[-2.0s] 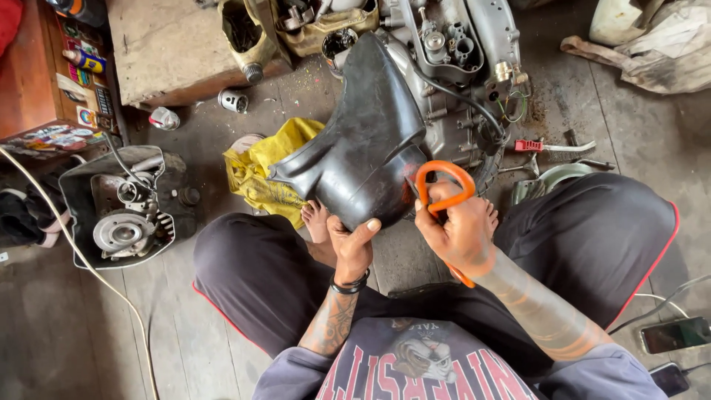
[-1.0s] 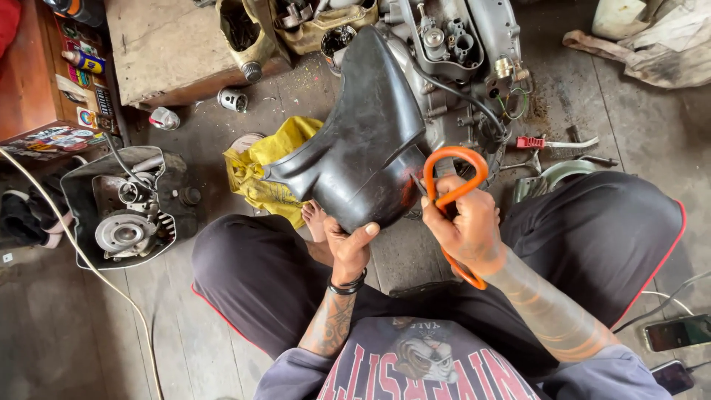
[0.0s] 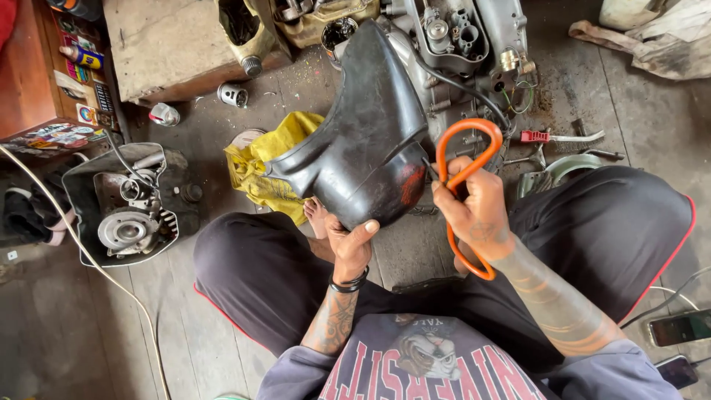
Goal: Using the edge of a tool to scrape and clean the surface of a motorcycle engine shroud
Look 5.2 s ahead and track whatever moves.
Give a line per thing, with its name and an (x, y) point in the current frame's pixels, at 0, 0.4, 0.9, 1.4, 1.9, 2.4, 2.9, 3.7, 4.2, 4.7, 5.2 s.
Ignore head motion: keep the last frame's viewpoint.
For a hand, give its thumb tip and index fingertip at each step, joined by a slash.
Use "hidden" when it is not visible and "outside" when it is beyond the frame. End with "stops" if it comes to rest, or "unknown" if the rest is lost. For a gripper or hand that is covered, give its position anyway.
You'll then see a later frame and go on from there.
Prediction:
black engine shroud: (362, 136) (365, 133) (365, 137) (369, 142) (369, 160) (364, 139) (363, 139) (365, 141) (360, 143) stops
orange-handled scissors: (454, 192) (452, 200) (454, 193) (456, 193) (448, 201) (447, 196) (447, 200) (448, 196) (443, 203) (439, 199) (438, 198)
left hand: (378, 224)/(363, 221) (384, 226)/(371, 221) (384, 223)/(373, 217) (387, 220)/(373, 218) (384, 225)/(381, 222) (387, 216)/(372, 217) stops
right hand: (434, 185)/(436, 186) (430, 191)/(436, 195) (433, 189)/(439, 192) (433, 192)/(440, 190) (431, 200)/(432, 195) (428, 190)/(432, 191) (425, 192)/(433, 196) (429, 191)/(433, 194) (425, 191)/(432, 194) (422, 194)/(428, 196) (421, 193)/(424, 194)

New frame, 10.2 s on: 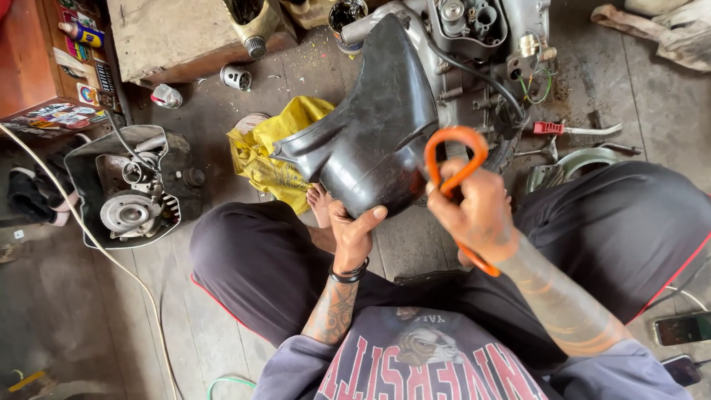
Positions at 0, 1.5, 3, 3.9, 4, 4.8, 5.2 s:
black engine shroud: (372, 126) (373, 124) (378, 118) (388, 116) (386, 117) (378, 117) (372, 119)
orange-handled scissors: (450, 192) (458, 183) (457, 187) (519, 157) (503, 166) (462, 179) (452, 188)
left hand: (385, 214)/(374, 208) (382, 208)/(370, 204) (381, 214)/(370, 200) (347, 197)/(357, 164) (350, 197)/(358, 170) (371, 200)/(367, 192) (364, 199)/(358, 187)
right hand: (428, 192)/(437, 196) (434, 179)/(441, 184) (438, 184)/(443, 185) (497, 155)/(498, 144) (478, 165)/(479, 152) (439, 170)/(445, 174) (432, 173)/(441, 177)

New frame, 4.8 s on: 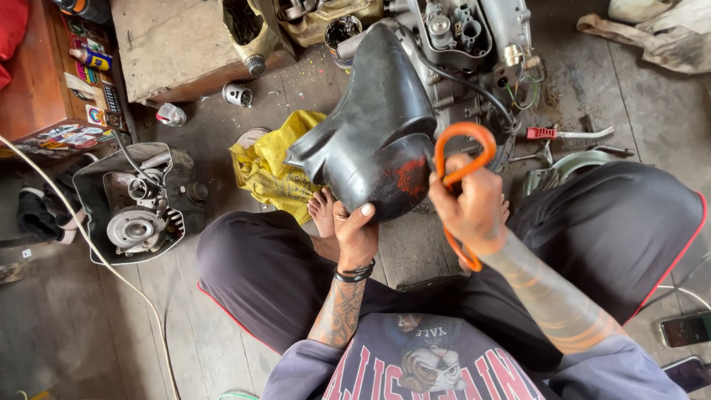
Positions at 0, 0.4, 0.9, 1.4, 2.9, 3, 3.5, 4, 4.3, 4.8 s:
orange-handled scissors: (454, 188) (445, 196) (441, 196) (437, 193) (446, 185) (436, 195) (441, 188) (447, 182) (444, 191) (443, 192)
left hand: (367, 210)/(364, 202) (360, 210)/(354, 198) (363, 204)/(359, 199) (359, 201)/(358, 197) (355, 203)/(355, 196) (353, 203)/(353, 195) (351, 202)/(351, 195) (360, 202)/(360, 197) stops

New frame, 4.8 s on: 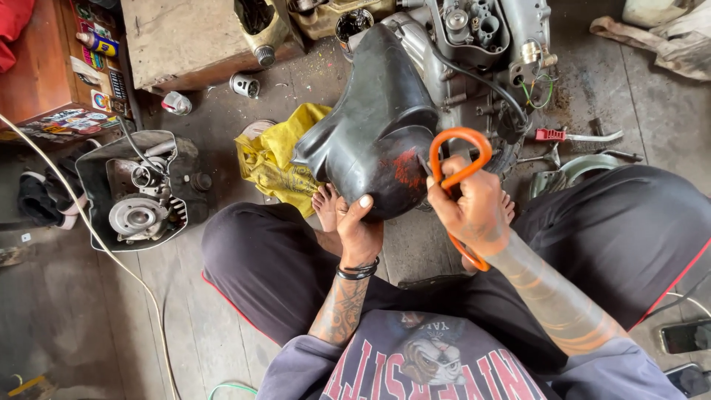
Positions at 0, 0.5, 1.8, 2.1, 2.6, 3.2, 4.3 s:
orange-handled scissors: (451, 189) (454, 187) (442, 192) (453, 179) (448, 182) (438, 194) (445, 190)
left hand: (365, 201)/(363, 191) (368, 199)/(366, 191) (378, 198)/(374, 199) (380, 198)/(373, 203) stops
right hand: (435, 177)/(438, 182) (435, 176)/(441, 182) (423, 184)/(432, 187) (430, 178)/(437, 181) (427, 179)/(434, 182) (418, 188)/(427, 192) (427, 178)/(435, 184)

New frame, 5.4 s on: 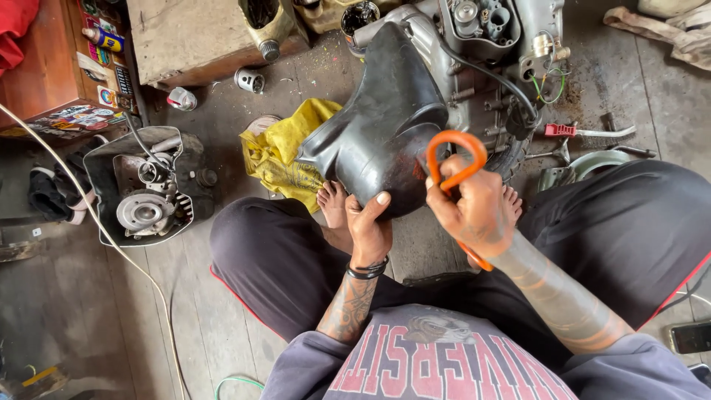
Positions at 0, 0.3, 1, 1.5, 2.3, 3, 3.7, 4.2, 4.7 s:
black engine shroud: (381, 124) (381, 122) (392, 130) (394, 136) (392, 139) (393, 149) (388, 156) (371, 160) (383, 156)
orange-handled scissors: (450, 191) (450, 190) (446, 190) (442, 190) (436, 184) (450, 179) (493, 148) (495, 154) (494, 156)
left hand: (388, 193)/(381, 200) (389, 196)/(382, 201) (392, 190)/(385, 196) (393, 183)/(388, 191) (391, 178)/(387, 188) (406, 188)/(394, 184) (410, 192)/(390, 176) (398, 184)/(370, 159) (381, 173)/(374, 166)
right hand: (435, 178)/(444, 182) (434, 179)/(442, 183) (431, 180)/(439, 181) (428, 180)/(436, 182) (426, 179)/(431, 175) (435, 171)/(440, 176) (471, 144)/(471, 138) (471, 148)/(470, 138) (469, 150)/(468, 139)

